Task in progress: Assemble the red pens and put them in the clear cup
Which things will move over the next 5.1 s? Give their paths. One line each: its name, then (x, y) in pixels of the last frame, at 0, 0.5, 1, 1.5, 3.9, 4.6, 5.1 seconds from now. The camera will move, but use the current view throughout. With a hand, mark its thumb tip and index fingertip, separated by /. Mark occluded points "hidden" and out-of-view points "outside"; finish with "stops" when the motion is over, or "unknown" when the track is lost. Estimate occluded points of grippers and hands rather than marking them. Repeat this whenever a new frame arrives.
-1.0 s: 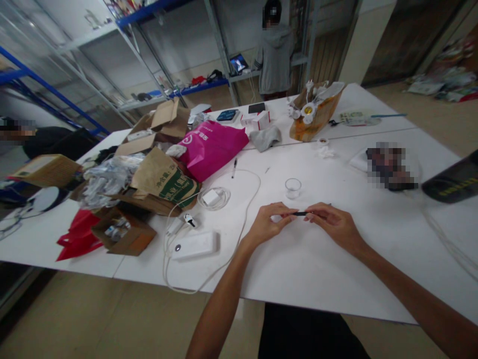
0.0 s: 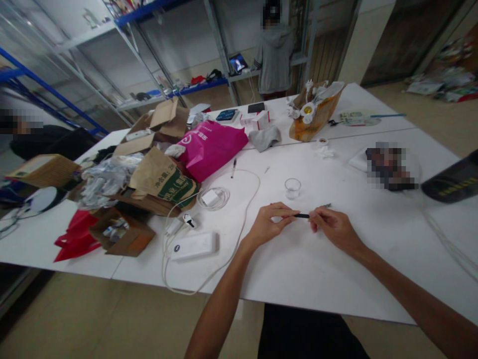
black-grip pen: (294, 214) (293, 212) (292, 211) (294, 214) (246, 184) (252, 186) (273, 199)
left hand: (298, 219)/(302, 213) (296, 216)/(299, 211) (295, 216)/(298, 209) (297, 218)/(300, 212) (249, 189)/(247, 187) (258, 191)/(250, 184) (276, 202)/(277, 194)
right hand: (309, 214)/(312, 226) (308, 215)/(308, 218) (309, 214)/(309, 216) (310, 214)/(313, 226) (405, 189)/(416, 196) (398, 189)/(410, 197) (393, 189)/(406, 198)

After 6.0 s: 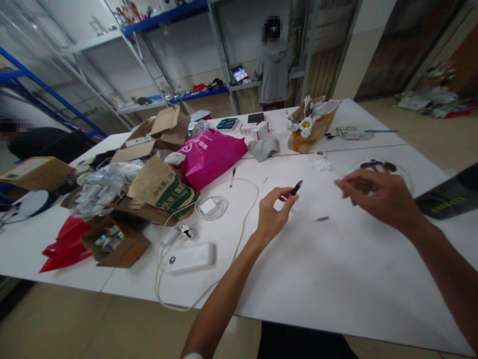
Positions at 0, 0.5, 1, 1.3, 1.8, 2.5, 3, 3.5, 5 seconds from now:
left hand: (298, 197)/(297, 192) (295, 191)/(293, 186) (267, 197)/(268, 195) (266, 199)/(269, 199) (266, 200)/(270, 201) stops
right hand: (337, 185)/(342, 188) (298, 177)/(294, 179) (296, 183)/(294, 185) (293, 188)/(293, 190) (290, 194)/(289, 195) stops

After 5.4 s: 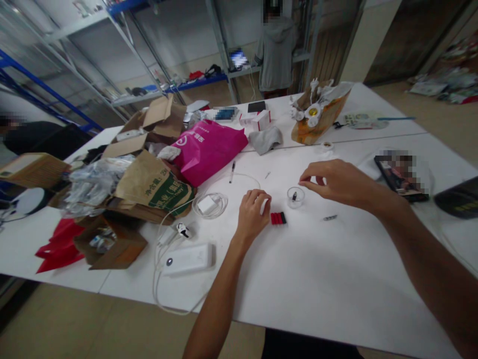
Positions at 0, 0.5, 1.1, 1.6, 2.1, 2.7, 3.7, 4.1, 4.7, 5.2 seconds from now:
red-grip pen: (273, 219) (273, 219) (273, 219) (273, 219) (273, 219) (273, 219) (268, 205) (257, 189) (261, 189) (293, 210)
small silver pen tip: hidden hidden hidden hidden hidden hidden (327, 218) (342, 197) (346, 196) (323, 210)
left hand: (268, 200)/(271, 201) (264, 199)/(266, 200) (262, 200)/(265, 201) (262, 202)/(264, 203) (265, 209)/(268, 209) (279, 235)/(273, 212) (272, 211)/(265, 198) (266, 195)/(253, 182) (266, 196)/(259, 181) (296, 217)/(295, 205)
right hand: (302, 183)/(302, 184) (343, 192)/(345, 193) (345, 195)/(348, 196) (342, 198)/(346, 199) (342, 198)/(346, 199) (341, 200)/(344, 200) (326, 219)/(325, 219) (349, 194)/(346, 191) (353, 192)/(354, 189) (328, 214)/(330, 207)

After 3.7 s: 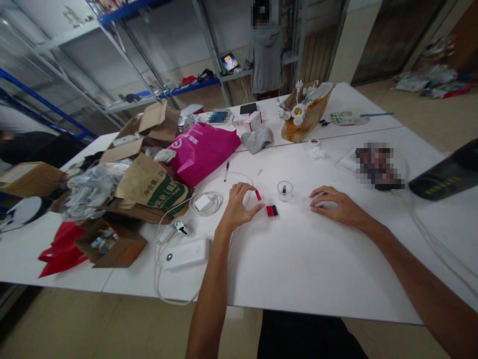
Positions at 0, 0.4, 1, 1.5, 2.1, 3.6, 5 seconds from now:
red-grip pen: (259, 198) (248, 184) (252, 184) (281, 200) (288, 206) stops
small silver pen tip: (313, 207) (325, 187) (328, 186) (307, 199) (303, 203) stops
left hand: (264, 204)/(257, 193) (257, 189)/(244, 178) (257, 190)/(250, 177) (283, 206)/(283, 196) (289, 211)/(292, 204) (290, 208)/(292, 202) (287, 205)/(288, 200)
right hand: (312, 208)/(312, 209) (330, 183)/(328, 181) (333, 182)/(335, 179) (311, 201)/(313, 196) (304, 209)/(302, 204) (303, 205)/(302, 208) (306, 206)/(306, 208)

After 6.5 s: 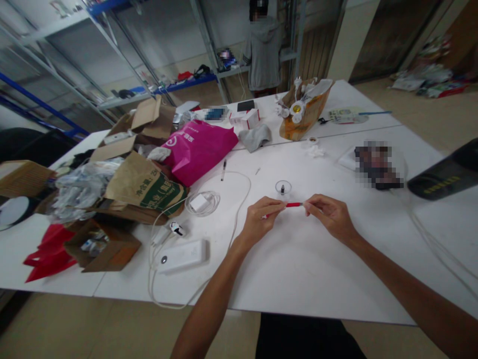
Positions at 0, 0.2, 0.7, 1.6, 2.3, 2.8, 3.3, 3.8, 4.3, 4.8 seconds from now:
red-grip pen: (286, 205) (286, 206) (286, 206) (283, 184) (287, 183) (288, 186) (288, 188) (287, 190) (284, 191) (284, 193)
left hand: (283, 209)/(290, 207) (285, 209)/(290, 207) (286, 210)/(288, 206) (265, 191)/(264, 191) (259, 187)/(255, 189) (260, 188)/(256, 190) (260, 188)/(257, 191) stops
right hand: (304, 205)/(306, 210) (304, 204)/(305, 208) (303, 208)/(301, 206) (287, 177)/(285, 182) (294, 176)/(293, 180) (295, 180)/(293, 184) (292, 181)/(290, 186) (292, 184)/(290, 189) (287, 192)/(284, 192) (287, 193)/(285, 196)

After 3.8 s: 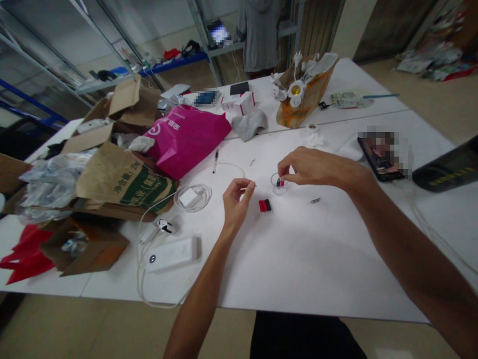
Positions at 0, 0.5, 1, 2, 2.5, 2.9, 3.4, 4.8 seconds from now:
right hand: (288, 178)/(286, 183) (282, 187)/(280, 186) (283, 188)/(281, 190) (284, 186)/(280, 190) (281, 189)/(279, 188) (282, 187)/(279, 187) (281, 186)/(279, 186) (324, 185)/(326, 187)

